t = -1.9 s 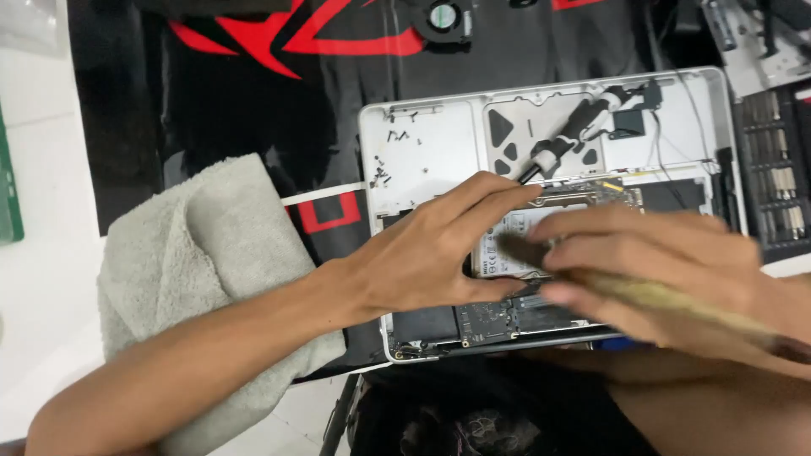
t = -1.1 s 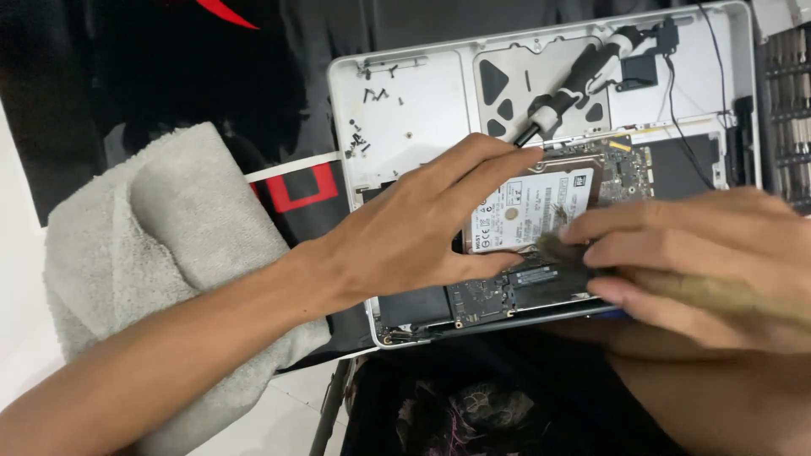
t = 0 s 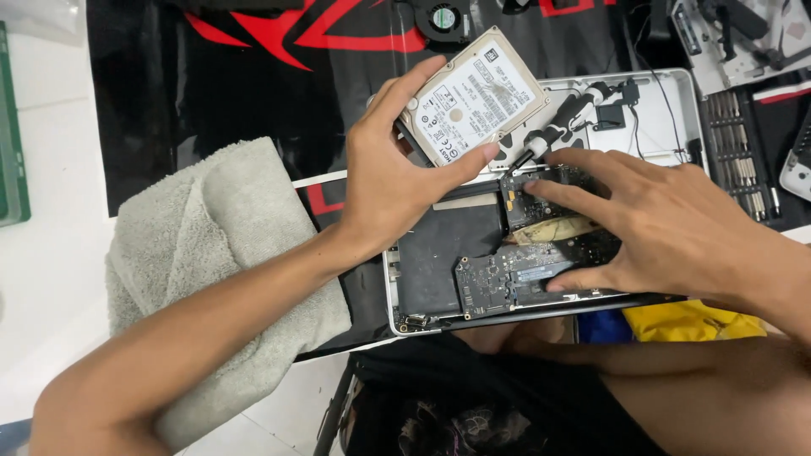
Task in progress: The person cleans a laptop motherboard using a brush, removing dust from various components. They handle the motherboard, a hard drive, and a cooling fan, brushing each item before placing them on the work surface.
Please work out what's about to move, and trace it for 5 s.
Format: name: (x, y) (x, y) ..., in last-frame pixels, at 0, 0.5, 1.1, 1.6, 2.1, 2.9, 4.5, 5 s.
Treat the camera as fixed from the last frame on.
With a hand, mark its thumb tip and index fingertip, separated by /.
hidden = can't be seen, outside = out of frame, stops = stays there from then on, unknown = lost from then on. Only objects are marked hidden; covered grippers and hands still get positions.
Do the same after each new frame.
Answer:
hard drive with white label: (473, 101) (465, 93) (466, 87) (461, 82) (469, 96) outside (380, 25) (380, 25)
black laptop motherboard: (551, 251) (556, 248) (562, 250) (737, 173) (766, 187) (716, 187) (651, 172) (512, 239)
wooden-handled brush: (558, 229) (556, 233) (578, 227) (655, 195) (764, 151) (693, 175) (601, 302) (677, 305)
left hand: (490, 149)/(441, 60) (483, 141)/(430, 57) (479, 135)/(429, 55) (485, 129)/(433, 35) (491, 144)/(471, 43) (376, 30)/outside (579, 214)/(622, 209) (471, 220)/(487, 196)
right hand: (557, 294)/(530, 180) (561, 292)/(541, 185) (582, 294)/(562, 186) (742, 231)/(685, 117) (710, 209)/(715, 97) (652, 235)/(687, 126) (599, 308)/(581, 202) unknown

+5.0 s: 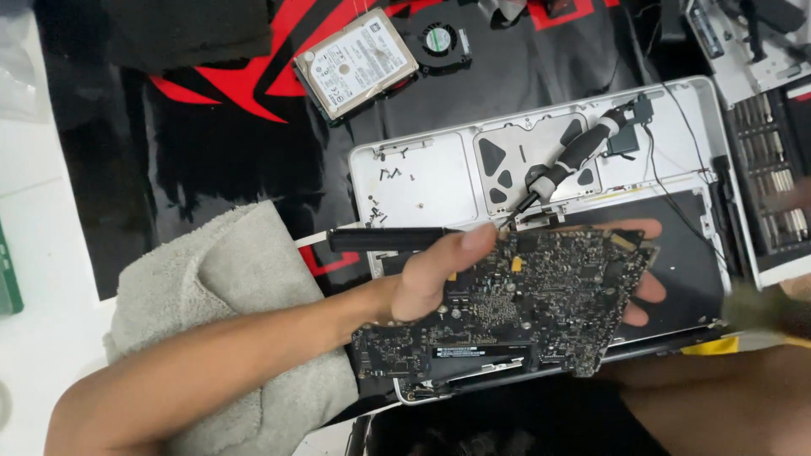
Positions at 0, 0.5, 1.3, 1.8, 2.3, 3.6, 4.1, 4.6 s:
black laptop motherboard: (513, 301) (520, 296) (515, 274) (491, 272) (482, 293) (584, 242) (600, 260) (600, 254)
wooden-handled brush: (704, 336) (730, 309) (616, 305) (575, 348) (525, 401) (679, 271) (681, 284) (689, 260)
left hand: (472, 261)/(487, 230) (432, 278)/(486, 238) (442, 271)/(489, 212) (409, 232)/(460, 159) (443, 164)/(557, 174) (522, 282)/(503, 298) (517, 308)/(487, 319) (512, 305)/(497, 280)

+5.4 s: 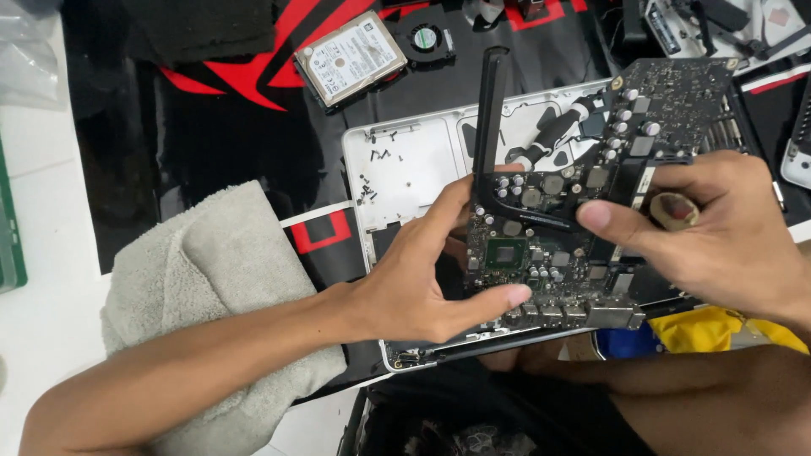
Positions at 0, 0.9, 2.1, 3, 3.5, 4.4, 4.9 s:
black laptop motherboard: (583, 203) (587, 195) (571, 212) (575, 202) (571, 213) (567, 226) (575, 223)
wooden-handled brush: (674, 210) (689, 208) (684, 215) (686, 197) (677, 227) (791, 208) (800, 222)
left hand: (523, 287)/(518, 169) (524, 311)/(512, 158) (501, 258)/(503, 182) (509, 268)/(508, 176) (504, 252)/(498, 198) (494, 243)/(503, 206) (507, 248)/(502, 201)
right hand: (585, 208)/(687, 244) (598, 200)/(650, 232) (595, 205)/(680, 255) (594, 191)/(656, 256) (607, 217)/(694, 247) (656, 160)/(669, 223) (665, 163)/(724, 235)

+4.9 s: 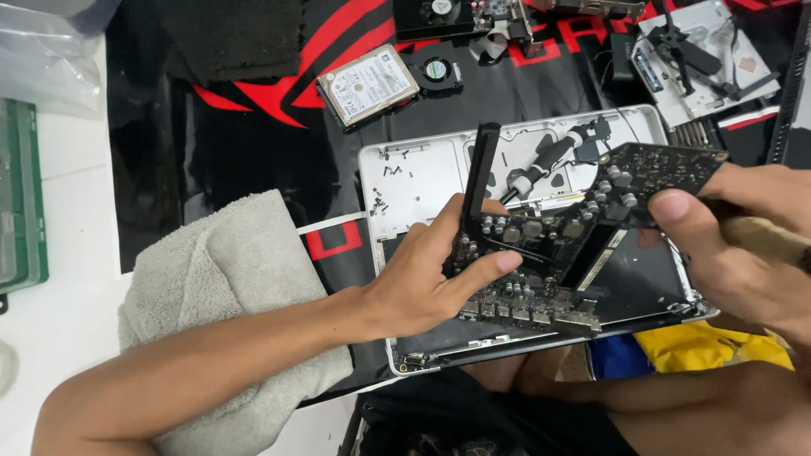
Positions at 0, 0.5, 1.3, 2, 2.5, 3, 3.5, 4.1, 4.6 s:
black laptop motherboard: (570, 238) (562, 239) (559, 238) (540, 229) (541, 217) (544, 219) (552, 226) (547, 223) (543, 245)
wooden-handled brush: (767, 241) (802, 227) (680, 359) (664, 370) (625, 353) (621, 365) (663, 355) (747, 324) (713, 300)
left hand: (509, 257)/(505, 216) (504, 252)/(501, 215) (505, 258)/(499, 222) (488, 230)/(496, 208) (487, 228)/(490, 223) (480, 227)/(484, 216) (483, 231)/(473, 238) (468, 214)/(460, 231) (504, 248)/(500, 225)
right hand: (649, 187)/(703, 253) (779, 333)/(791, 213) (564, 335)/(570, 287) (544, 329)/(550, 304) (513, 340)/(520, 292) (504, 343)/(506, 308) (546, 341)/(563, 318) (633, 288)/(642, 292) (611, 306)/(591, 248)

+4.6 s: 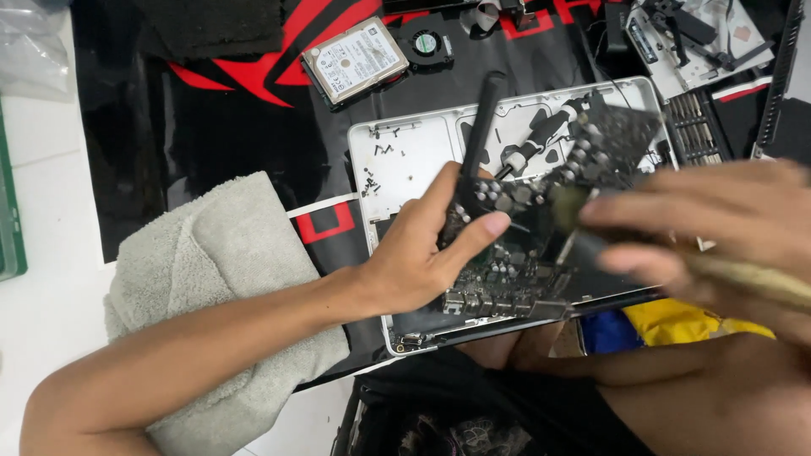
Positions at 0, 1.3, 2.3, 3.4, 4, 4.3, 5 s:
wooden-handled brush: (710, 263) (715, 255) (680, 292) (577, 349) (593, 315) (608, 312) (673, 311)
left hand: (499, 219)/(495, 197) (505, 228)/(490, 210) (508, 240)/(494, 219) (488, 210)/(471, 228) stops
right hand: (607, 275)/(587, 217) (626, 247)/(639, 169) (560, 304)/(559, 231) (497, 327)/(483, 299) (510, 329)/(496, 282) (528, 317)/(514, 285) (572, 312)/(575, 300)

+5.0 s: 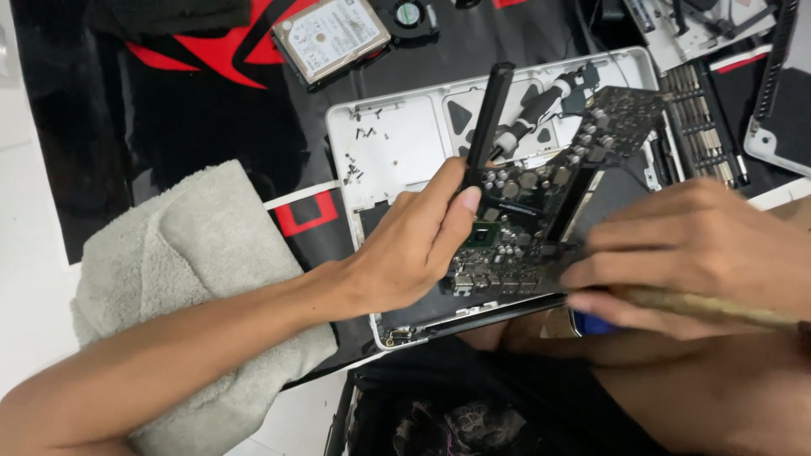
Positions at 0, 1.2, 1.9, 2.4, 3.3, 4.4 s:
wooden-handled brush: (672, 301) (711, 279) (656, 334) (636, 303) (633, 314) (762, 228)
left hand: (477, 202)/(466, 218) (486, 205)/(467, 215) (486, 203)/(473, 213) (484, 201)/(472, 208) (486, 204)/(465, 219) (484, 207)/(505, 179)
right hand: (567, 305)/(570, 291) (641, 272)/(636, 243) (588, 307)/(610, 313) (555, 285)/(571, 261) (562, 295)/(579, 295) (674, 187)/(665, 156)

